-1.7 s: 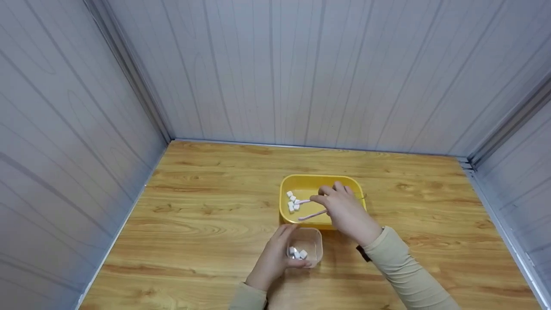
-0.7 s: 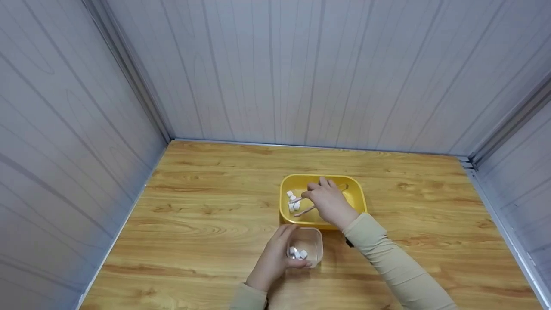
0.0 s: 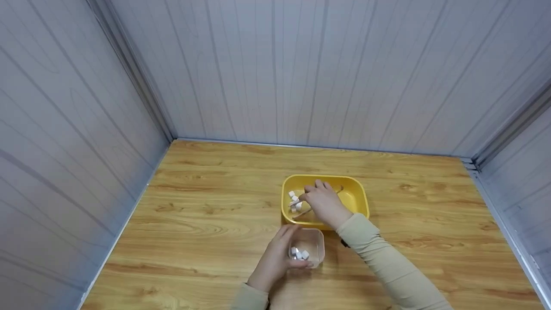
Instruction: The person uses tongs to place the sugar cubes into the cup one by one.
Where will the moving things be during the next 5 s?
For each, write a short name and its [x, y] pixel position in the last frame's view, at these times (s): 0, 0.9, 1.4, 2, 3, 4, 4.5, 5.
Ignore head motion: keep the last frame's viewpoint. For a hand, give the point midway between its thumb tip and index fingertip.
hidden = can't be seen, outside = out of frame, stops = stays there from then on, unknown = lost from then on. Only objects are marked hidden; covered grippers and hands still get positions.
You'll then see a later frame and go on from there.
pink tongs: [313, 202] [314, 205] [315, 205] [316, 205] [324, 205] [333, 207] [331, 219] [330, 225]
white sugar cube: [294, 210] [295, 213] [296, 216] [296, 216] [303, 213] [309, 214] [305, 228] [305, 235]
right hand: [304, 201] [304, 205] [305, 208] [306, 208] [318, 205] [325, 208] [323, 220] [322, 228]

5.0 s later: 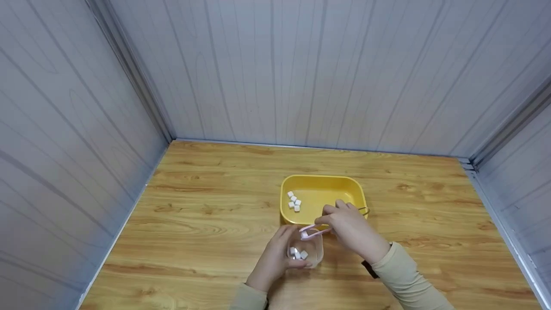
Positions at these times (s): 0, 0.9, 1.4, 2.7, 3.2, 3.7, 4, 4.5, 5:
pink tongs: [329, 225] [330, 227] [330, 228] [332, 215] [331, 209] [328, 207] [326, 205] [323, 204] [320, 204]
white sugar cube: [304, 235] [297, 248] stops
right hand: [321, 227] [320, 232] [318, 234] [327, 214] [323, 209] [319, 207] [317, 205] [315, 202] [313, 203]

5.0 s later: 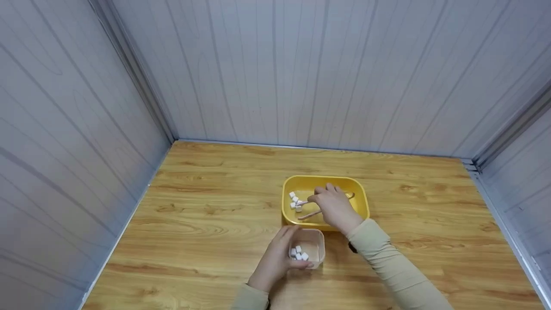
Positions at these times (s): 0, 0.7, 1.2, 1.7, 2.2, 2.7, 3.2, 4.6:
pink tongs: [321, 205] [321, 205] [321, 205] [321, 207] [321, 207] [324, 207] [330, 204] [333, 224]
white sugar cube: [299, 209] [300, 212] [299, 213] [301, 216] [301, 217] [303, 216] [308, 212] [307, 233]
right hand: [314, 203] [314, 206] [313, 206] [313, 208] [313, 210] [318, 208] [324, 205] [325, 225]

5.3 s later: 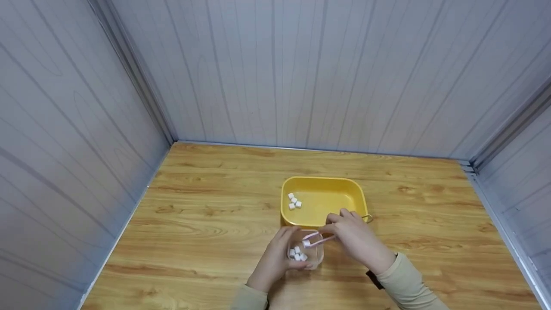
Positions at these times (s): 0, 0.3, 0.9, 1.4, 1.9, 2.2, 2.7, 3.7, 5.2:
pink tongs: [332, 232] [332, 232] [333, 233] [333, 233] [334, 224] [333, 219] [334, 211] [329, 200] [323, 199]
right hand: [320, 237] [321, 237] [322, 237] [323, 236] [328, 223] [326, 219] [326, 210] [320, 201] [317, 196]

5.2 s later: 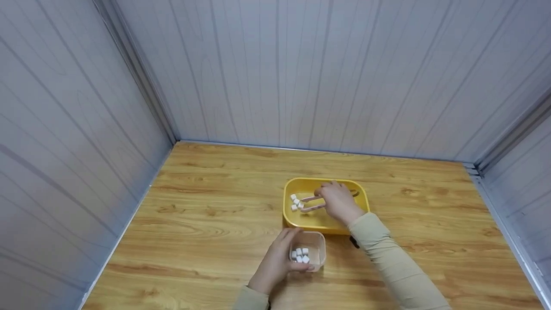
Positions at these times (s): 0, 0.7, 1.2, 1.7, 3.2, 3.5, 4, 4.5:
pink tongs: [325, 201] [324, 202] [324, 202] [323, 202] [326, 204] [328, 204] [335, 205] [342, 208]
white sugar cube: [300, 205] [300, 205] [301, 206] [301, 207] [304, 211] [305, 210] [309, 210] [316, 213]
right hand: [320, 198] [317, 199] [317, 198] [317, 199] [319, 203] [320, 205] [326, 206] [335, 208]

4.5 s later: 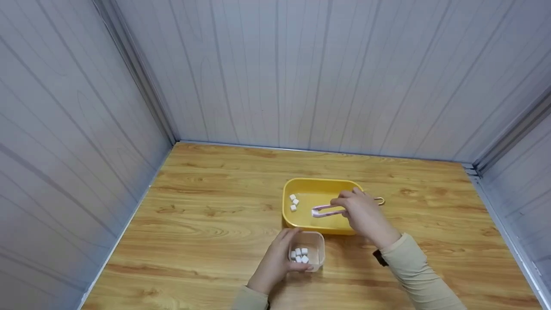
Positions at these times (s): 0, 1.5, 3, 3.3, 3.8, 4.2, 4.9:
pink tongs: [342, 208] [338, 231] [339, 233] [340, 233] [339, 232] [339, 227] [336, 213]
white sugar cube: [315, 213] [311, 240] [300, 245] stops
right hand: [334, 208] [330, 232] [329, 235] [329, 234] [328, 232] [330, 226] [329, 212]

